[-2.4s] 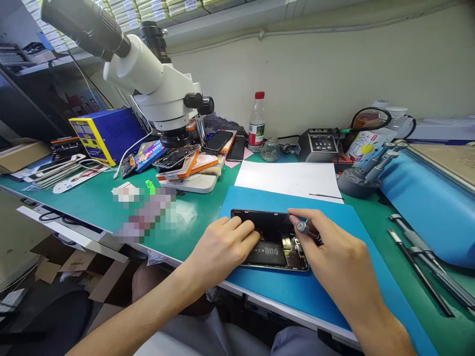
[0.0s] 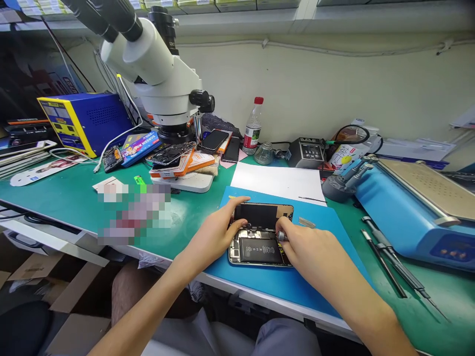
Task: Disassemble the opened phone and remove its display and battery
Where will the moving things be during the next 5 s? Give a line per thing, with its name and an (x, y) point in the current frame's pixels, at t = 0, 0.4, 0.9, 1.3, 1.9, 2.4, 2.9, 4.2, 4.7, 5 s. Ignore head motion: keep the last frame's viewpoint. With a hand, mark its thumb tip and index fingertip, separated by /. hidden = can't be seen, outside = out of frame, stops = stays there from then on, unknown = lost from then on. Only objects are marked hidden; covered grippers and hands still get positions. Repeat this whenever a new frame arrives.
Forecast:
gray precision screwdriver with blue cap: (284, 235) (288, 238) (292, 243) (292, 241) (294, 240) (283, 190) (316, 193) (328, 245) stops
left hand: (243, 219)/(250, 199) (243, 219)/(250, 198) (243, 219)/(249, 199) (244, 221)/(251, 207) (245, 221)/(251, 207) (243, 222)/(252, 211) (242, 220)/(251, 205) (240, 219)/(248, 196) stops
right hand: (292, 234)/(284, 236) (290, 237)/(284, 239) (287, 242)/(278, 238) (283, 241)/(278, 247) (278, 243)/(272, 243) (270, 193)/(272, 197) (300, 191)/(298, 186) (262, 233)/(256, 237) stops

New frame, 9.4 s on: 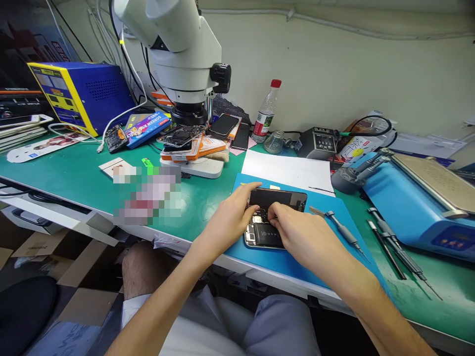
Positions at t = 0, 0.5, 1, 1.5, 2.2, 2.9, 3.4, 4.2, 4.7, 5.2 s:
black phone display panel: (278, 199) (278, 198) (278, 199) (277, 198) (277, 204) (275, 205) (274, 203) (265, 186) (217, 196) (207, 204)
opened phone body: (271, 232) (271, 232) (271, 232) (271, 232) (271, 232) (271, 232) (271, 232) (277, 232) (282, 233) (280, 223)
left hand: (255, 206)/(263, 185) (256, 205)/(261, 181) (256, 206)/(263, 184) (255, 206)/(263, 184) (256, 207)/(261, 190) (256, 209)/(261, 191) (255, 208)/(261, 192) (245, 195)/(240, 179) (217, 204)/(208, 192) (203, 213)/(199, 206)
right hand: (280, 219)/(274, 222) (281, 217)/(270, 219) (274, 217)/(271, 220) (277, 214)/(273, 217) (303, 220)/(302, 221) (301, 219)/(295, 217) (296, 218)/(290, 214) (282, 254)/(283, 238) (277, 247)/(282, 211) (271, 233)/(280, 201)

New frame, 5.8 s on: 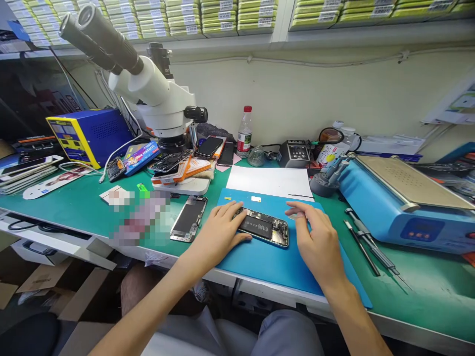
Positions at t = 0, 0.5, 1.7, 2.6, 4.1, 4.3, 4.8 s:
black phone battery: (257, 227) (256, 234) (255, 234) (256, 234) (265, 271) (270, 256) (265, 254)
left hand: (250, 236)/(250, 214) (252, 248)/(243, 224) (243, 242)/(242, 226) (244, 230)/(238, 225) (240, 260)/(248, 256) (248, 249)/(254, 243) (244, 249)/(251, 253)
right hand: (299, 211)/(285, 204) (277, 219)/(268, 217) (265, 240)/(265, 234) (262, 242)/(270, 231) (287, 273)/(276, 267) (288, 261)/(279, 254) (286, 262)/(279, 257)

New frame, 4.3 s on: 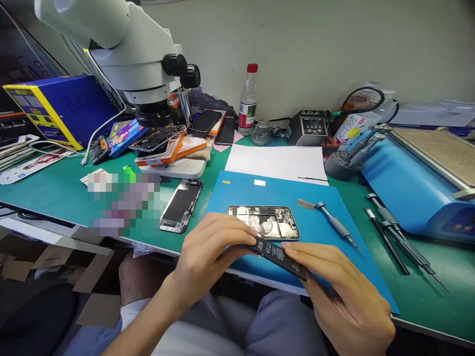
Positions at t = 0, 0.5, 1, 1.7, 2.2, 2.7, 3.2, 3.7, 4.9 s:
black phone battery: (278, 256) (271, 253) (283, 270) (279, 317) (277, 306) (276, 336) (274, 271) (273, 256) (275, 289)
left hand: (250, 248)/(258, 243) (244, 247)/(253, 253) (268, 275)/(276, 265) (260, 304)/(289, 318) (260, 303)/(274, 291) (251, 334)/(273, 342) (262, 274)/(268, 297) (262, 249)/(269, 273) (252, 288)/(264, 292)
right hand: (300, 262)/(290, 256) (298, 262)/(290, 260) (301, 275)/(293, 270) (303, 323)/(291, 316) (291, 318)/(280, 309) (289, 339)/(282, 330) (287, 279)/(279, 285) (286, 263)/(273, 261) (288, 279)/(275, 271)

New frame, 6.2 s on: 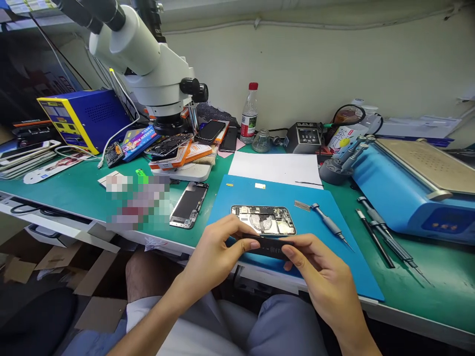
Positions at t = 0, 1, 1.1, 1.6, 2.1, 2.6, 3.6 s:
black phone battery: (269, 247) (270, 243) (268, 234) (259, 209) (257, 218) (258, 220) (259, 223)
left hand: (257, 239)/(258, 239) (251, 253)/(261, 227) (250, 243)/(259, 223) (245, 206)/(254, 201) (246, 225)/(247, 220) stops
right hand: (284, 246)/(280, 246) (284, 229)/(279, 225) (282, 223)/(275, 219) (271, 208)/(265, 199) (268, 224)/(262, 212) (268, 229)/(261, 214) (269, 234)/(261, 217)

